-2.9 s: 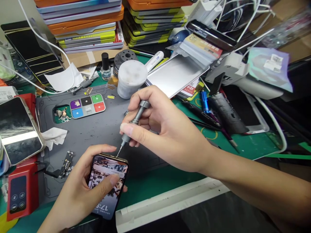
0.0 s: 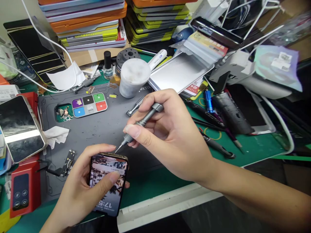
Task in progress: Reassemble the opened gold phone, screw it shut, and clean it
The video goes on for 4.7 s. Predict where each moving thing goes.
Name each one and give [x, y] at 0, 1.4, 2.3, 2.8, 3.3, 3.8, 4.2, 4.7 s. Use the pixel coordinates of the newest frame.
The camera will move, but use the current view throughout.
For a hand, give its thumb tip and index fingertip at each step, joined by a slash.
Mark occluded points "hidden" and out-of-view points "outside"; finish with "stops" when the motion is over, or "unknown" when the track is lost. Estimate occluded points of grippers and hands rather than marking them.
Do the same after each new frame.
gray precision screwdriver: [138, 127] [129, 126] [123, 124] [122, 124] stops
right hand: [121, 129]/[141, 114] [121, 126]/[133, 110] [117, 131]/[121, 113] [119, 129]/[120, 112] [119, 130]/[118, 110] [120, 113]/[118, 112] [120, 118]/[119, 115] [112, 121]/[119, 114]

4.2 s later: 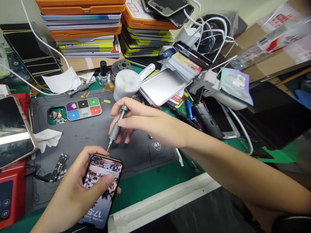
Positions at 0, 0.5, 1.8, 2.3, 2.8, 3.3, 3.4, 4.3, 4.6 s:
gray precision screwdriver: [116, 128] [116, 128] [118, 129] [117, 130] [131, 123] [128, 129] [128, 129] [126, 129] [125, 129]
left hand: [119, 168]/[104, 157] [120, 169]/[104, 155] [119, 178]/[108, 158] [119, 175]/[105, 156] [121, 170]/[105, 154] stops
right hand: [115, 122]/[114, 119] [107, 125]/[114, 118] [104, 126]/[118, 123] [108, 125]/[117, 121] [119, 122]/[130, 111] [121, 132]/[127, 117] [121, 133]/[128, 117] [117, 121]/[126, 121] [121, 122]/[126, 120]

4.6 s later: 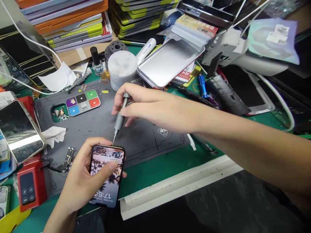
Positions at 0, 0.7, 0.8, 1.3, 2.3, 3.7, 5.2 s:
gold smartphone: [106, 175] [105, 176] [105, 176] [102, 183] [97, 189] [95, 193] hidden
gray precision screwdriver: [120, 118] [118, 118] [117, 119] [114, 122] [111, 129] hidden [101, 112]
left hand: [121, 158]/[107, 146] [121, 157]/[107, 146] [120, 157]/[108, 146] [117, 158]/[107, 147] [111, 167]/[107, 151] [109, 170]/[101, 147] unknown
right hand: [116, 112]/[119, 109] [109, 112]/[115, 109] [105, 112]/[116, 110] [109, 112]/[113, 112] [101, 121]/[113, 116] [100, 114]/[94, 114] [149, 124]/[144, 125]

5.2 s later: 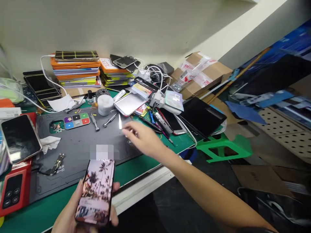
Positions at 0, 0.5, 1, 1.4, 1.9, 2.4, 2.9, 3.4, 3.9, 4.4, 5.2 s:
gold smartphone: hidden [93, 170] [96, 178] [94, 181] [94, 180] [93, 180] [93, 181] [79, 183] [87, 172] [83, 177] [95, 197]
small SIM card tray: [69, 119] [69, 119] [69, 119] hidden hidden hidden [66, 116] [103, 144] hidden hidden hidden
right hand: [123, 134]/[121, 136] [121, 139]/[118, 140] [101, 131]/[99, 133] [73, 121]/[72, 123] [72, 124]/[72, 122] [71, 123]/[72, 122] [73, 119]/[71, 118] [106, 144]/[102, 144] [110, 144]/[108, 146] [108, 153]/[110, 152] [106, 173]/[99, 181]

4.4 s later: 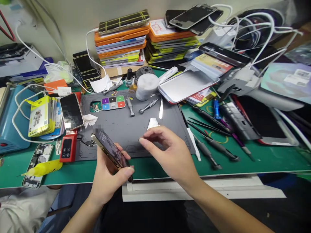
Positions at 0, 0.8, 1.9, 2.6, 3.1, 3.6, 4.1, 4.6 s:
gold smartphone: [113, 154] [122, 174] [112, 137] [118, 178] [117, 182] [116, 182] [115, 183] [117, 177]
left hand: [131, 167]/[119, 148] [129, 183]/[137, 161] [132, 149]/[101, 125] [125, 192]/[138, 160] [125, 202]/[144, 166] [126, 197]/[143, 170] [128, 200]/[143, 177] [117, 193]/[140, 166]
right hand: [141, 139]/[143, 139] [137, 160]/[131, 166] [129, 147]/[125, 149] [130, 169]/[122, 175] [128, 178]/[120, 186] [126, 184]/[121, 187] [127, 181]/[119, 182] [139, 156]/[128, 154]

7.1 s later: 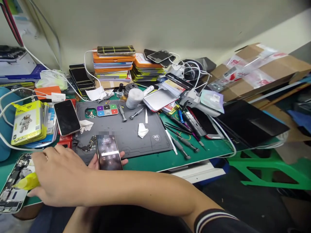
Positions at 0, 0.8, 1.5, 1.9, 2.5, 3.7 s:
yellow squeeze bottle: [29, 182] [118, 148] [165, 130] [166, 130] [164, 129] [98, 116]

